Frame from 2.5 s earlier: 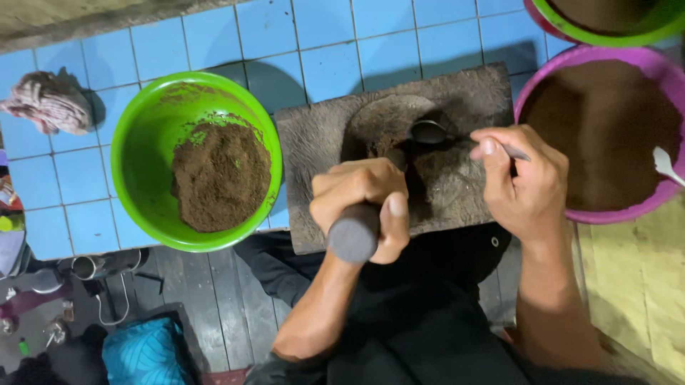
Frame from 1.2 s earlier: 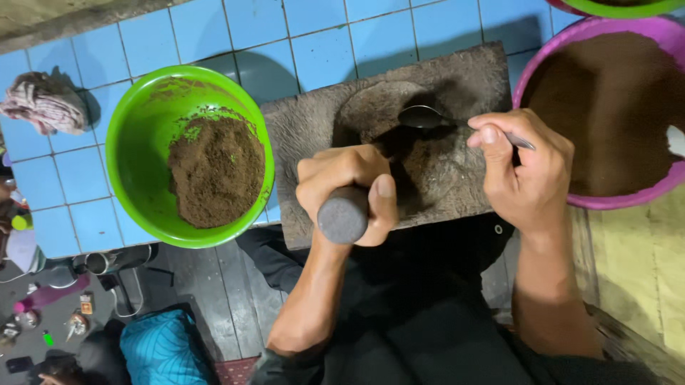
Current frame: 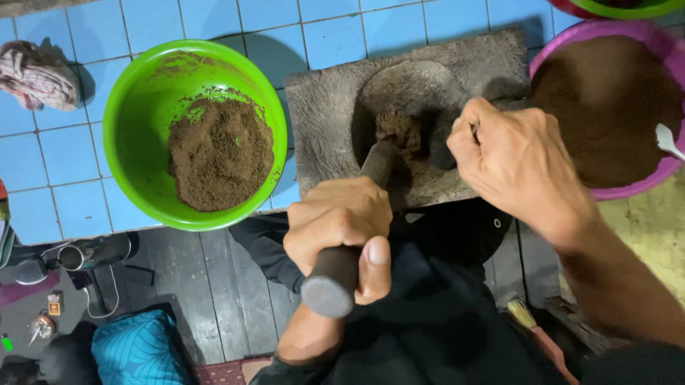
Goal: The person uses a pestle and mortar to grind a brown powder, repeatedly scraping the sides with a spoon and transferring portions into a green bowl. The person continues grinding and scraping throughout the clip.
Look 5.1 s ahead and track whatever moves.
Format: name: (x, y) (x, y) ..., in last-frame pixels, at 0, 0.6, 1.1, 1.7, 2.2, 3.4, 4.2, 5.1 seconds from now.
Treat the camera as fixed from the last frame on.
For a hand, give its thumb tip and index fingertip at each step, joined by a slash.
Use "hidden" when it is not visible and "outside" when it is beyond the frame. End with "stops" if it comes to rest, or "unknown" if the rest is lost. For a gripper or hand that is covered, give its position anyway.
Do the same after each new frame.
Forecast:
dark pestle: (360, 214) (340, 222) (350, 222) (350, 216) (364, 187) (422, 147) (391, 177) (332, 211)
metal spoon: (462, 144) (448, 107) (438, 125) (450, 109) (450, 135) (474, 112) (453, 106) (415, 128)
left hand: (385, 237)/(364, 249) (359, 269)/(348, 271) (367, 275)/(355, 276) (360, 256)/(350, 265) (375, 202)/(361, 220) (464, 123)/(426, 155) (410, 180)/(382, 200) (352, 226)/(336, 239)
right hand: (463, 123)/(474, 140) (461, 101)/(460, 106) (442, 140)/(428, 130) (457, 123)/(445, 107) (460, 150)/(445, 141) (488, 114)/(476, 114) (459, 126)/(448, 106) (383, 119)/(445, 144)

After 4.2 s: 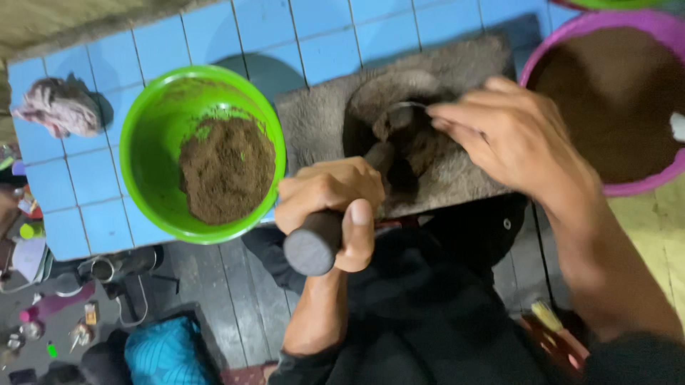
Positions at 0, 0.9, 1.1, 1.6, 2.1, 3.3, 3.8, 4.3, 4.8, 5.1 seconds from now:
dark pestle: (351, 195) (291, 230) (286, 231) (278, 240) (296, 233) (333, 209) (331, 210) (340, 197) (381, 157) (388, 149)
metal spoon: (437, 113) (395, 139) (405, 138) (415, 127) (416, 134) (441, 120) (422, 146) (454, 124) (468, 109) (467, 109)
left hand: (363, 198)/(348, 215) (303, 245)/(301, 255) (296, 247)/(300, 258) (284, 260)/(290, 273) (300, 251)/(302, 263) (341, 221)/(333, 237) (338, 224)/(334, 238) (353, 226)/(347, 241) (406, 141)/(386, 168) (425, 117)/(398, 152)
right hand: (444, 132)/(432, 114) (362, 133)/(426, 152) (378, 120)/(452, 153) (413, 68)/(432, 131) (407, 129)/(451, 152) (439, 136)/(433, 122) (427, 155)/(420, 147) (459, 127)/(452, 124) (483, 111)/(475, 110) (483, 109)/(476, 111)

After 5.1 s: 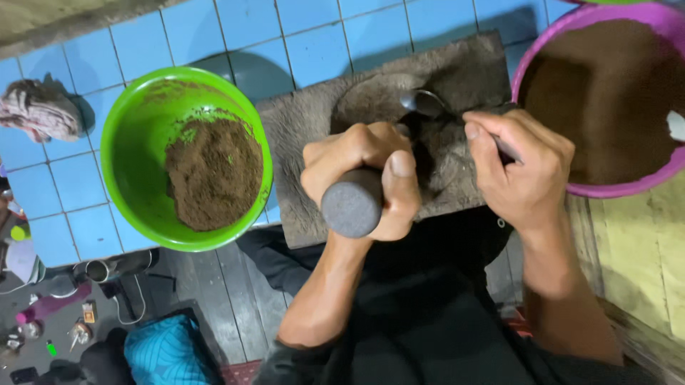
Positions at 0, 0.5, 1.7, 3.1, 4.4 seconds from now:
dark pestle: (369, 179) (388, 169) (295, 273) (274, 286) (301, 251)
metal spoon: (458, 120) (463, 117) (404, 149) (398, 132) (422, 142)
left hand: (406, 149)/(381, 179) (427, 141)/(402, 171) (308, 305)/(307, 304) (278, 331)/(284, 328) (308, 285)/(309, 288)
right hand: (475, 121)/(467, 122) (479, 121)/(470, 122) (406, 166)/(391, 148) (384, 85)/(396, 124) (427, 153)/(415, 142)

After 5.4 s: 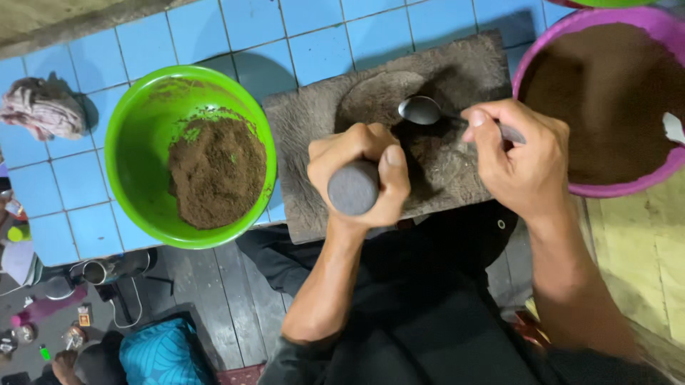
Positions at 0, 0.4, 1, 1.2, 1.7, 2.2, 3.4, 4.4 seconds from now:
dark pestle: (362, 173) (364, 165) (387, 183) (378, 197) (369, 184) (375, 174) (334, 208) (315, 214)
metal spoon: (460, 121) (466, 120) (471, 118) (470, 120) (473, 116) (476, 116) (424, 131) (437, 154)
left hand: (397, 144)/(372, 172) (399, 129)/(376, 162) (432, 158)/(402, 185) (425, 167)/(404, 196) (398, 168)/(371, 195) (410, 138)/(391, 175) (342, 219)/(335, 233) (329, 235)/(330, 250)
right hand: (481, 111)/(468, 118) (490, 112)/(475, 117) (498, 114)/(482, 119) (497, 116)/(483, 120) (500, 111)/(484, 117) (504, 112)/(486, 116) (425, 143)/(415, 131) (446, 184)/(457, 189)

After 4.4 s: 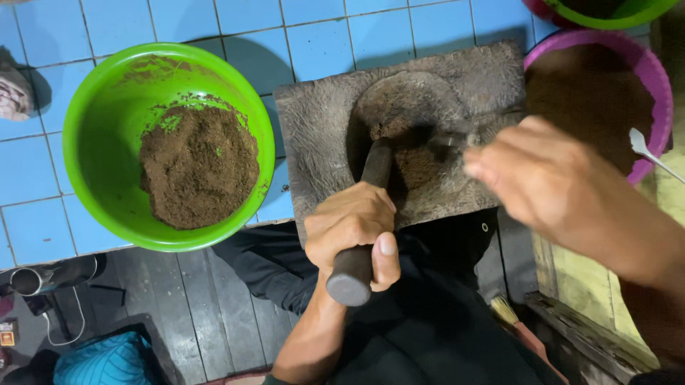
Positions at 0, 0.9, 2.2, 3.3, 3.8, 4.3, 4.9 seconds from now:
dark pestle: (366, 209) (362, 212) (291, 185) (316, 120) (317, 133) (314, 123) (297, 135)
metal spoon: (469, 152) (431, 139) (502, 149) (497, 190) (503, 182) (505, 191) (481, 184)
left hand: (390, 231)/(377, 248) (382, 224)/(374, 239) (168, 186)/(201, 200) (244, 20)/(262, 64) (244, 34)/(256, 67) (254, 41)/(246, 51) (226, 77)/(218, 81)
right hand: (477, 182)/(488, 188) (435, 159)/(429, 148) (509, 156)/(514, 146) (500, 189)/(495, 187) (513, 186)/(503, 179) (529, 191)/(521, 190) (480, 183)/(480, 183)

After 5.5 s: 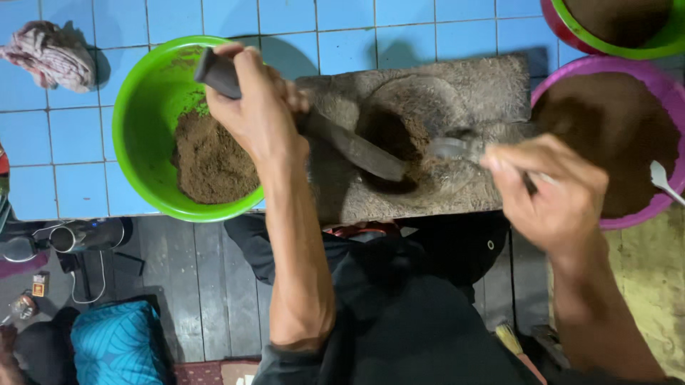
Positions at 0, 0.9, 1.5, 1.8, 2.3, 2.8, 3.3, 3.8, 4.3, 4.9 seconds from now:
dark pestle: (305, 120) (369, 209) (335, 217) (338, 208) (350, 187) (336, 168) (340, 166) (355, 165) (361, 199) (373, 176)
metal spoon: (490, 158) (450, 143) (444, 134) (444, 146) (450, 122) (445, 163) (452, 112) (443, 171) (435, 130) (440, 150)
left hand: (252, 50)/(246, 56) (402, 234)/(411, 248) (348, 246)/(364, 263) (353, 233)/(368, 248) (360, 206)/(375, 219) (333, 158)/(337, 156) (340, 171)/(351, 167) (371, 185)/(385, 192) (384, 264)/(395, 260) (393, 207)/(397, 210)
right hand: (496, 155)/(492, 149) (444, 150)/(450, 155) (449, 138)/(440, 133) (444, 159)/(431, 145) (449, 129)/(441, 117) (442, 170)/(433, 163) (452, 123)/(441, 110) (438, 177)/(429, 175) (432, 140)/(429, 142) (438, 158)/(433, 148)

